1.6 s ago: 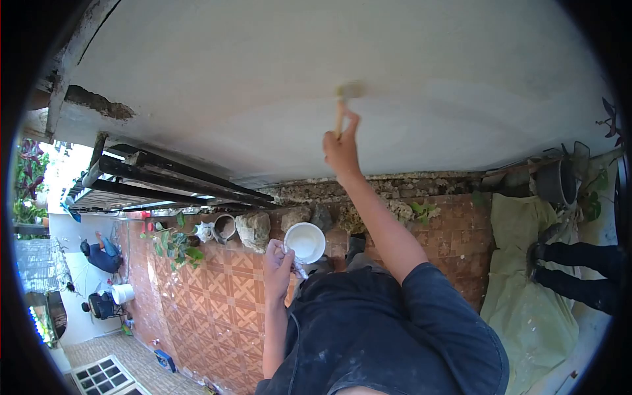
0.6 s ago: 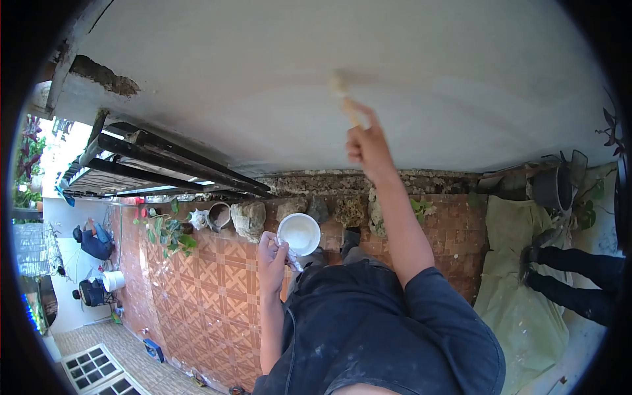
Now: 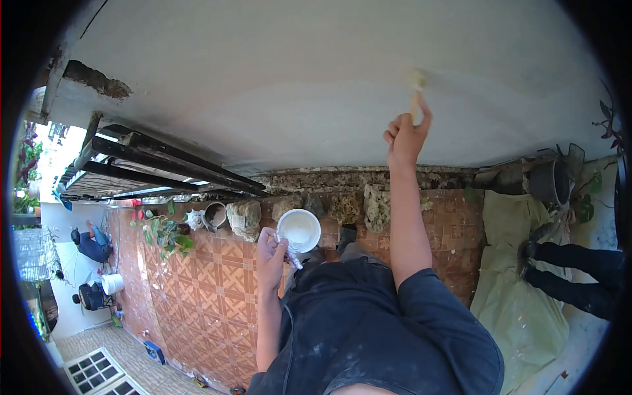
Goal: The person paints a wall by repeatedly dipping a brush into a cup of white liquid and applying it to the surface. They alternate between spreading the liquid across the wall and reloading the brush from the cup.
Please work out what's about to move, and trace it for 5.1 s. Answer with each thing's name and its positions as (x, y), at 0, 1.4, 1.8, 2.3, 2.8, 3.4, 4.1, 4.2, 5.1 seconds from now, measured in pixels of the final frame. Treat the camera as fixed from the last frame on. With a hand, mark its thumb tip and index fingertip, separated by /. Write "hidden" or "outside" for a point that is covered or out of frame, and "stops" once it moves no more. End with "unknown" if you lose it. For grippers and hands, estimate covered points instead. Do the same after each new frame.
wooden paintbrush with red-tipped handle: (417, 95) (439, 119) (440, 121) (322, 132) (362, 182) (311, 224) (259, 241) (255, 241) (237, 235)
white plastic paint cup with handle: (298, 231) (299, 229) (298, 231) (309, 227) (293, 224) (281, 213) (259, 216) (259, 218) (230, 213)
left hand: (284, 238)/(279, 237) (285, 236)/(279, 235) (284, 237)/(278, 236) (294, 232)/(288, 230) (281, 229)/(275, 229) (269, 217)/(262, 216) (250, 222)/(243, 222) (251, 224)/(244, 223) (224, 223)/(219, 221)
right hand: (393, 114)/(403, 95) (409, 122)/(428, 116) (413, 122)/(436, 121) (341, 152)/(325, 133) (377, 185)/(375, 187) (325, 233)/(327, 217) (263, 255)/(262, 245) (259, 255)/(258, 246) (245, 261)/(242, 249)

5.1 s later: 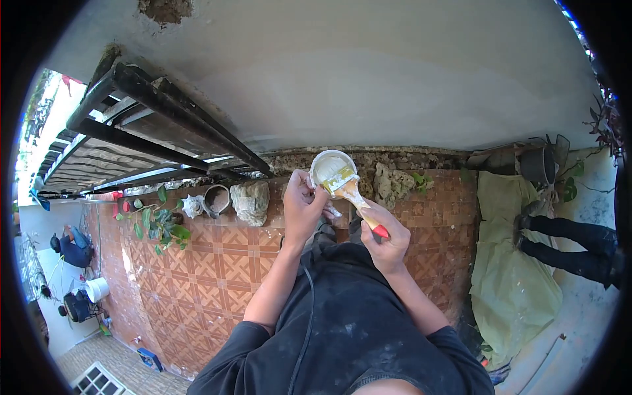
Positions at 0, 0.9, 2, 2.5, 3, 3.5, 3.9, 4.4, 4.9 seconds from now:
wooden paintbrush with red-tipped handle: (353, 196) (439, 126) (453, 99) (447, 82) (445, 79) (449, 72) (449, 85) (465, 98) (440, 135)
white plastic paint cup with handle: (333, 173) (313, 182) (343, 165) (367, 160) (374, 163) (376, 165) (377, 163) (381, 157) (388, 159)
left hand: (323, 185)/(314, 183) (300, 189)/(295, 192) (333, 175)/(324, 175) (357, 166)/(350, 166) (366, 170)/(358, 170) (368, 172)/(359, 169) (369, 170)/(362, 168) (372, 166)/(365, 165) (379, 166)/(371, 164)
right hand: (362, 225)/(365, 209) (457, 160)/(452, 145) (472, 109)/(459, 106) (473, 96)/(454, 90) (468, 93)/(450, 88) (469, 85)/(456, 81) (471, 100)/(459, 94) (483, 114)/(474, 107) (460, 138)/(455, 145)

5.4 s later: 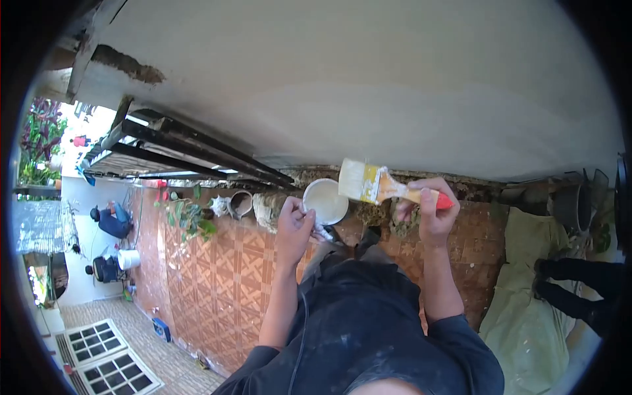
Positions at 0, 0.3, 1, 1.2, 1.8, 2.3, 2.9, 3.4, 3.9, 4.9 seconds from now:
wooden paintbrush with red-tipped handle: (392, 189) (389, 209) (326, 211) (301, 214) (293, 206) (415, 198) (447, 157) (436, 107) (428, 105) (421, 97)
white plastic paint cup with handle: (325, 201) (327, 199) (312, 203) (301, 207) (308, 217) (296, 203) (317, 189) (332, 184) (366, 187) (373, 196)
left hand: (313, 210)/(305, 209) (316, 208)/(309, 208) (301, 209)/(293, 207) (292, 211)/(284, 209) (295, 217)/(291, 213) (284, 205)/(280, 201) (303, 191)/(297, 187) (318, 188)/(312, 186) (352, 189)/(346, 186) (360, 197)/(355, 195)
right hand: (426, 188)/(414, 183) (405, 222)/(402, 211) (340, 220)/(334, 205) (308, 218)/(307, 206) (293, 207)/(303, 194) (448, 208)/(438, 208) (440, 176)/(452, 160) (430, 124)/(442, 109) (430, 127)/(441, 107) (429, 115)/(432, 99)

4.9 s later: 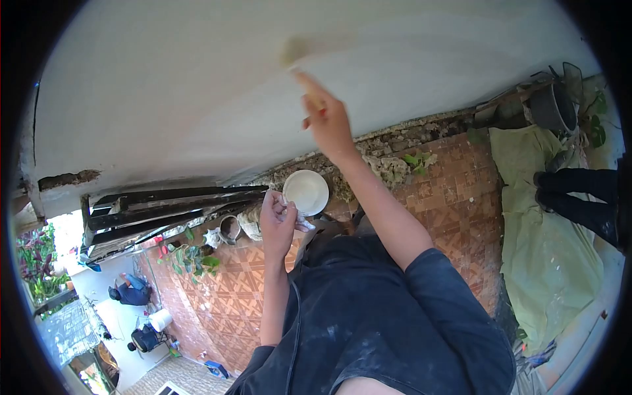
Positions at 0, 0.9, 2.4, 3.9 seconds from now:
wooden paintbrush with red-tipped handle: (301, 75) (311, 191) (374, 119) (374, 62)
white plastic paint cup with handle: (305, 194) (284, 185) (292, 187) (286, 195)
left hand: (292, 201)/(287, 200) (274, 196)/(267, 198) (280, 196)/(274, 196) (273, 205)/(267, 205)
right hand: (317, 89)/(318, 69) (325, 193)/(326, 183) (385, 139)/(383, 125) (382, 93)/(382, 64)

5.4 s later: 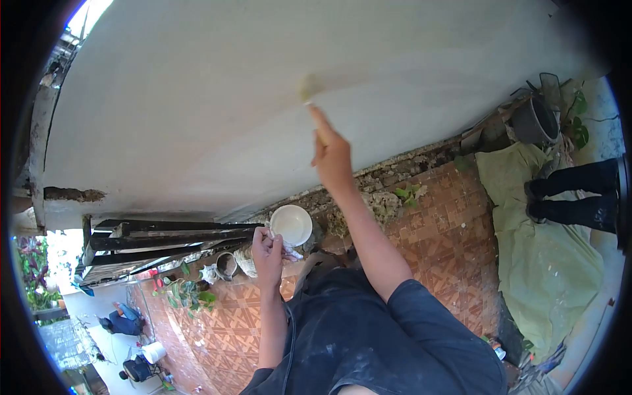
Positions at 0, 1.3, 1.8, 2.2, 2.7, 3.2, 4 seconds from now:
wooden paintbrush with red-tipped handle: (312, 109) (274, 130) (322, 122) (253, 157) (235, 164) (264, 144) (249, 265)
white plastic paint cup with handle: (290, 226) (283, 232) (296, 228) (271, 246) (250, 252) stops
left hand: (278, 234)/(274, 233) (273, 240)/(269, 240) (283, 237)/(279, 237) (261, 254)/(257, 255) (240, 258)/(236, 259) stops
right hand: (325, 131)/(325, 104) (280, 151)/(281, 126) (311, 144)/(316, 123) (271, 172)/(261, 151) (251, 172)/(243, 151) (266, 164)/(270, 145) (256, 268)/(258, 262)

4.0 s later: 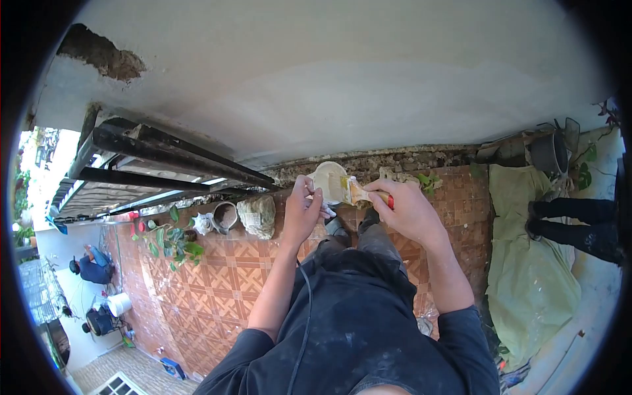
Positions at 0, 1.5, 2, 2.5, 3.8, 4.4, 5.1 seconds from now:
wooden paintbrush with red-tipped handle: (359, 193) (388, 177) (399, 108) (386, 80) (435, 80) (426, 73) (477, 91)
white plastic paint cup with handle: (329, 183) (321, 185) (317, 194) (312, 199) (306, 197) (307, 194) (298, 200)
left hand: (320, 189)/(314, 188) (309, 192)/(304, 190) (304, 201)/(299, 202) (298, 206)/(293, 209) (293, 203)/(289, 205) (295, 201)/(289, 203) (286, 206)/(281, 209)
right hand: (373, 196)/(370, 191) (423, 178)/(408, 176) (404, 130)/(396, 117) (389, 99)/(385, 85) (436, 96)/(432, 85) (421, 95)/(427, 74) (469, 99)/(473, 89)

